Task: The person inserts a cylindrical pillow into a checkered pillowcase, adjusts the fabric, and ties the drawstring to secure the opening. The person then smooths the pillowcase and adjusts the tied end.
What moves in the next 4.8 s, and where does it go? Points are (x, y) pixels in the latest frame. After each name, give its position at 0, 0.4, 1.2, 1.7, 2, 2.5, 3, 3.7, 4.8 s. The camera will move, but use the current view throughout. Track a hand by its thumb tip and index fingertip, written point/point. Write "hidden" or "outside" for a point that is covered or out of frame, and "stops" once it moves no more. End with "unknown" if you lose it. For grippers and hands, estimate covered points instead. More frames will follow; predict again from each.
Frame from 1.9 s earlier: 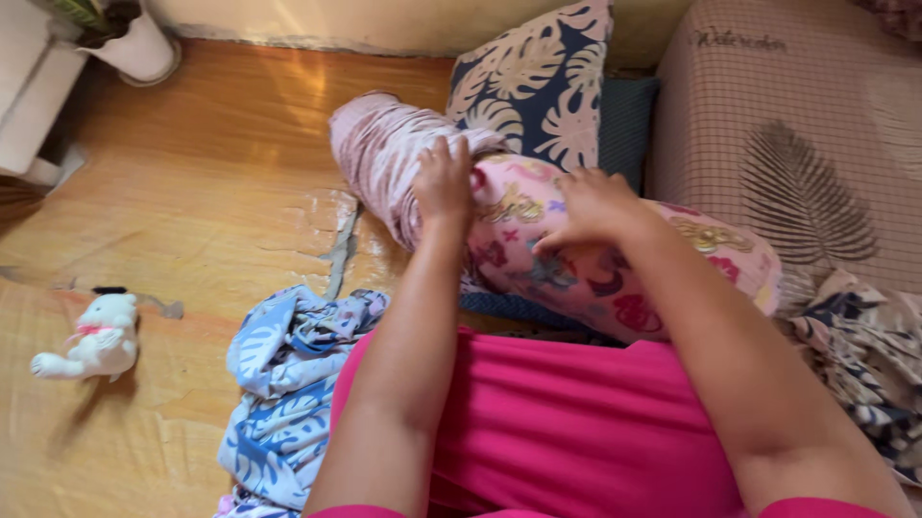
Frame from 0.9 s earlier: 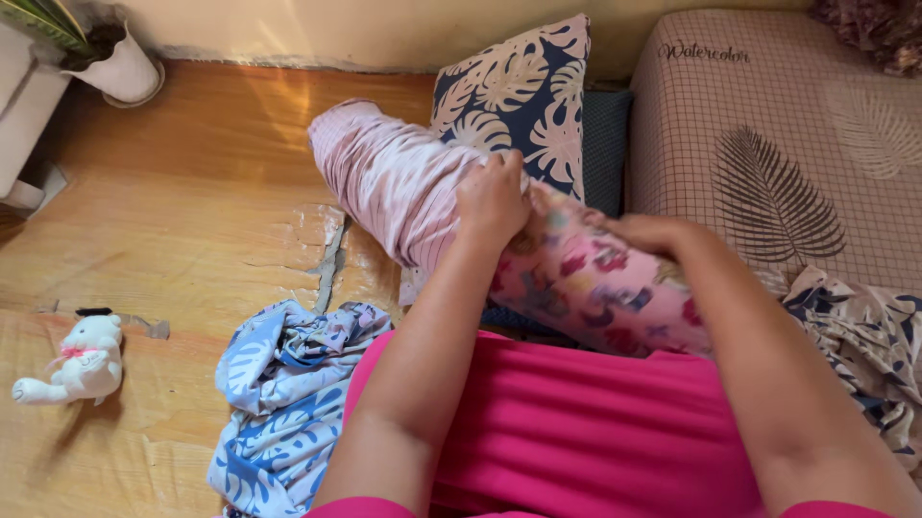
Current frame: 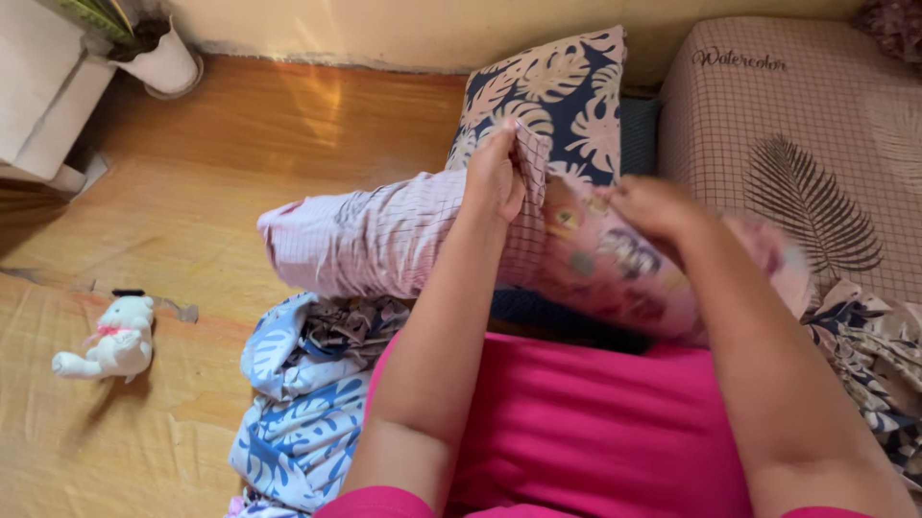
pink cartoon-print bolster pillow: (612, 262) (682, 211) (664, 259) (701, 249) (650, 252) (600, 294) (785, 246) (661, 194) (539, 206)
pink checkered drawstring pillowcase: (403, 233) (426, 106) (491, 113) (516, 128) (501, 131) (452, 173) (539, 133) (493, 138) (425, 103)
left hand: (507, 118)/(520, 122) (513, 115)/(530, 95) (577, 160)/(558, 147) (637, 173)/(636, 174) (603, 182)/(572, 191) (589, 171)/(580, 169) (750, 203)/(745, 182) (582, 281)/(576, 272) (445, 131)/(445, 120)
right hand: (598, 201)/(609, 208) (738, 130)/(737, 135) (597, 219)/(615, 212) (607, 215)/(616, 199) (691, 202)/(697, 212) (597, 272)/(627, 230) (730, 113)/(740, 114) (616, 206)/(617, 188) (605, 255)/(603, 192)

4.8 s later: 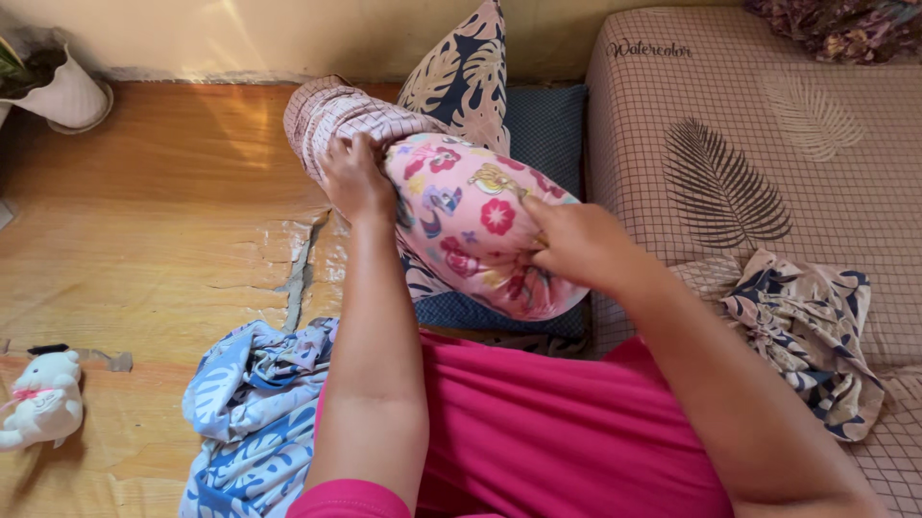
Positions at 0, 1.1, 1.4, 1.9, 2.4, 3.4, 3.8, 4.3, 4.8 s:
pink cartoon-print bolster pillow: (468, 216) (494, 266) (529, 271) (542, 282) (517, 103) (463, 157) (606, 297) (581, 271) (508, 249)
pink checkered drawstring pillowcase: (346, 127) (362, 173) (421, 176) (428, 184) (363, 128) (311, 198) (412, 220) (400, 214) (376, 191)
left hand: (371, 152)/(369, 141) (419, 192)/(429, 168) (451, 305)/(449, 309) (479, 312)/(471, 323) (402, 162)/(420, 177) (455, 169)/(365, 72) (550, 264)/(536, 264) (519, 198)/(521, 170) (511, 148)/(494, 148)
right hand: (533, 257)/(523, 196) (517, 155)/(508, 145) (563, 211)/(560, 215) (589, 250)/(589, 248) (541, 178)/(540, 138) (543, 253)/(552, 237) (571, 281)/(554, 212) (614, 262)/(631, 211) (511, 280)/(536, 174)

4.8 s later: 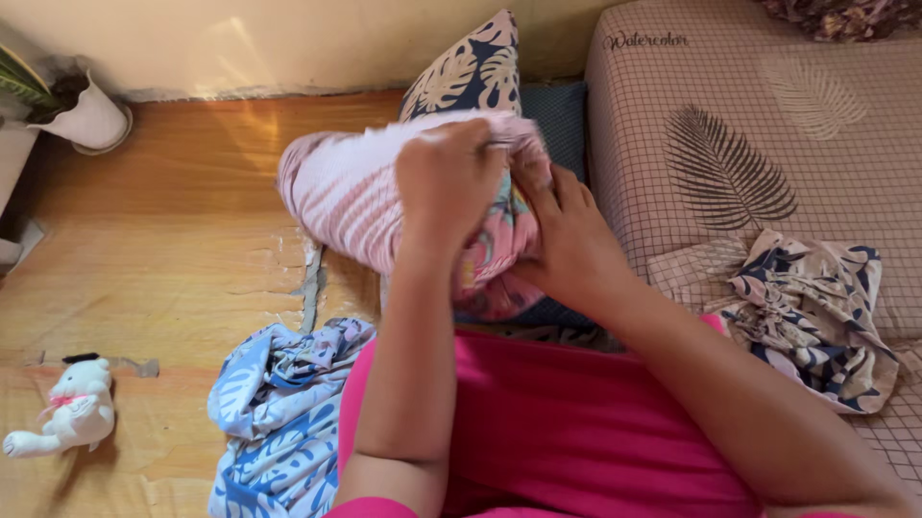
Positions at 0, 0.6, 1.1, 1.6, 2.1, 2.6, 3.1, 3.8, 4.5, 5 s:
pink cartoon-print bolster pillow: (501, 237) (508, 173) (574, 119) (521, 169) (569, 240) (541, 236) (517, 233) (514, 256) (511, 282) (498, 272)
pink checkered drawstring pillowcase: (372, 187) (355, 154) (418, 153) (340, 216) (430, 258) (440, 247) (416, 230) (398, 236) (395, 260) (378, 244)
left hand: (499, 139)/(483, 141) (411, 152)/(379, 145) (534, 175)/(525, 175) (415, 125)/(437, 138) (577, 278)/(562, 221) (523, 188)/(511, 168) (482, 156)/(475, 134) (488, 203)/(486, 186) (459, 268)/(453, 248) (407, 239)/(423, 232)
right hand: (506, 268)/(524, 163) (552, 151)/(586, 127) (531, 136)/(596, 85) (604, 142)/(613, 128) (578, 155)/(557, 147) (608, 180)/(623, 168) (568, 256)/(580, 263) (495, 315)/(490, 307) (551, 225)/(535, 200) (556, 224)/(545, 194)

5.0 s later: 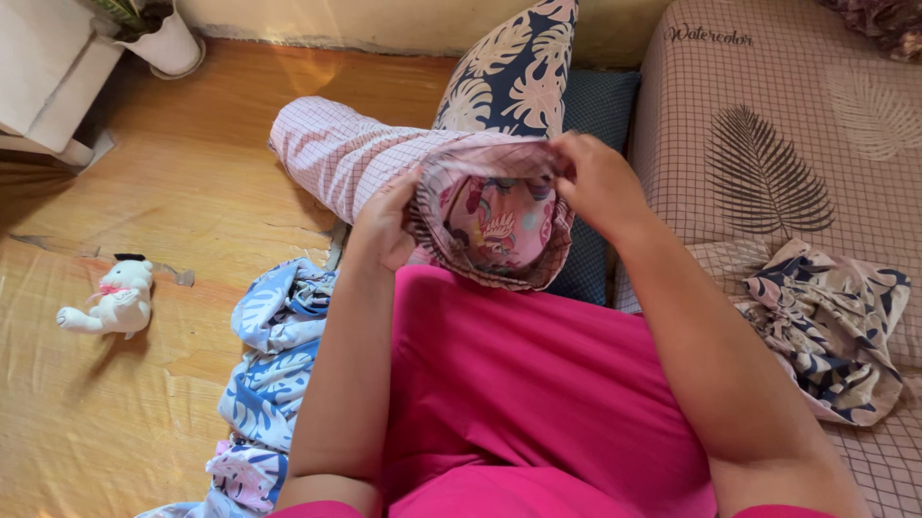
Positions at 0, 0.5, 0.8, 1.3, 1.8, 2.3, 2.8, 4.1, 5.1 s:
pink cartoon-print bolster pillow: (494, 219) (506, 200) (458, 223) (445, 229) hidden hidden hidden hidden hidden
pink checkered drawstring pillowcase: (386, 173) (399, 181) (402, 176) (398, 171) (405, 182) (400, 159) (401, 167) (368, 175) (359, 192)
left hand: (413, 173)/(430, 170) (507, 214)/(504, 201) (544, 210)/(544, 199) (546, 214)/(548, 221) (525, 215)/(512, 163) (485, 172)/(478, 168) (600, 269)/(596, 197) (492, 168)/(498, 175) (252, 179)/(277, 232)
right hand: (556, 181)/(551, 151) (572, 151)/(555, 163) (576, 137)/(552, 150) (563, 162)/(574, 166) (609, 126)/(608, 162) (667, 195)/(660, 217) (731, 169)/(705, 217) (512, 170)/(500, 178) (562, 194)/(540, 200)

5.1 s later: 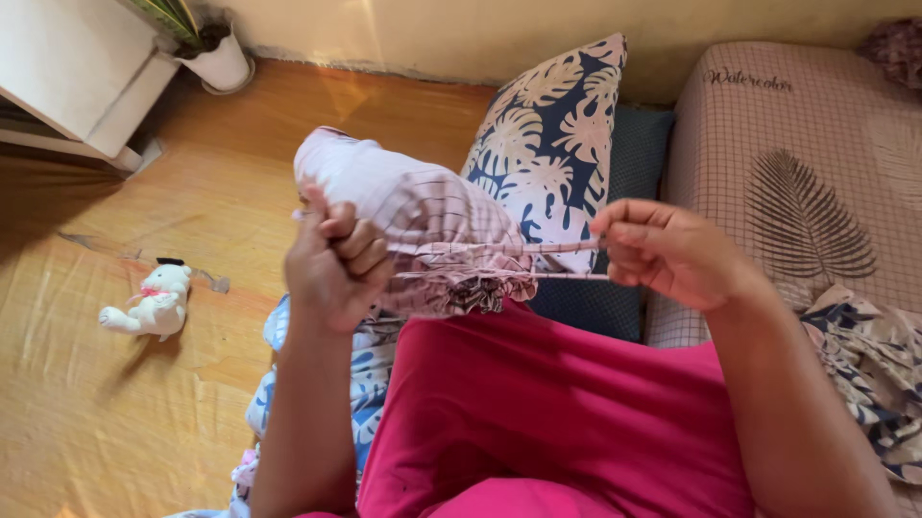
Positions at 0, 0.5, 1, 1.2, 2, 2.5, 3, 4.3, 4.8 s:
pink checkered drawstring pillowcase: (411, 216) (369, 249) (368, 238) (369, 230) (362, 239) (362, 242) (366, 240) (371, 238) (383, 227)
left hand: (310, 197)/(329, 248) (316, 299)/(331, 318) (281, 298)/(291, 285) (365, 283)/(332, 208) (451, 248)/(469, 252) (471, 258)/(449, 237) (459, 271)/(439, 237) (482, 311)/(485, 293) (385, 240)/(393, 240)
right hand: (606, 230)/(584, 234) (699, 190)/(672, 218) (518, 239)/(488, 224) (513, 241)/(482, 222) (533, 227)/(534, 252) (512, 262)/(495, 265) (489, 237)/(500, 239) (499, 296)/(501, 295) (513, 260)/(521, 267)

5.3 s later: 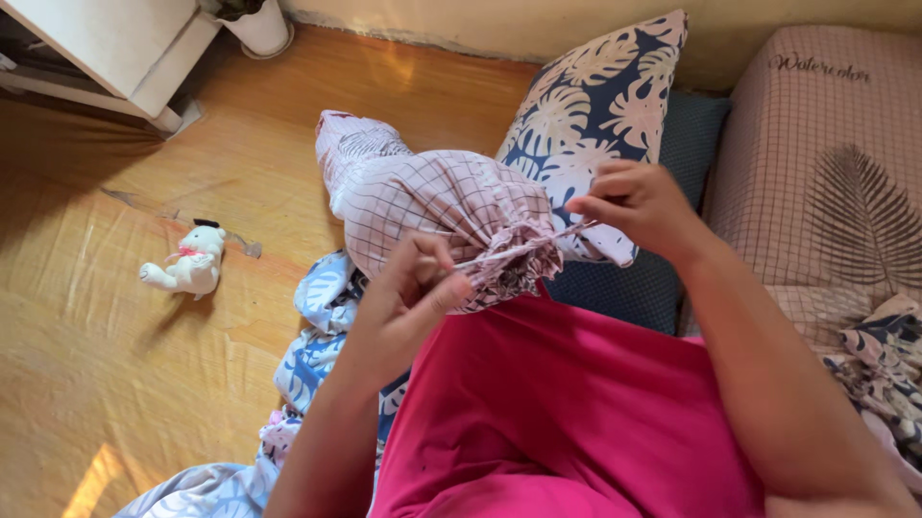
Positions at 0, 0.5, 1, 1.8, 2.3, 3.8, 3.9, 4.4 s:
pink checkered drawstring pillowcase: (421, 209) (421, 200) (441, 196) (417, 182) (410, 183) (410, 188) stops
left hand: (466, 286)/(449, 271) (478, 313)/(454, 282) (487, 357)/(465, 330) (519, 269)/(532, 243) (495, 228)/(480, 238) (492, 265)/(483, 246) (492, 263)/(480, 239) (505, 260)/(506, 245)
right hand: (569, 217)/(584, 218) (657, 154)/(681, 187) (557, 150)/(588, 169) (573, 210)/(609, 220) (585, 199)/(595, 167) (510, 265)/(497, 235) (510, 266)/(505, 245) (525, 244)/(512, 253)

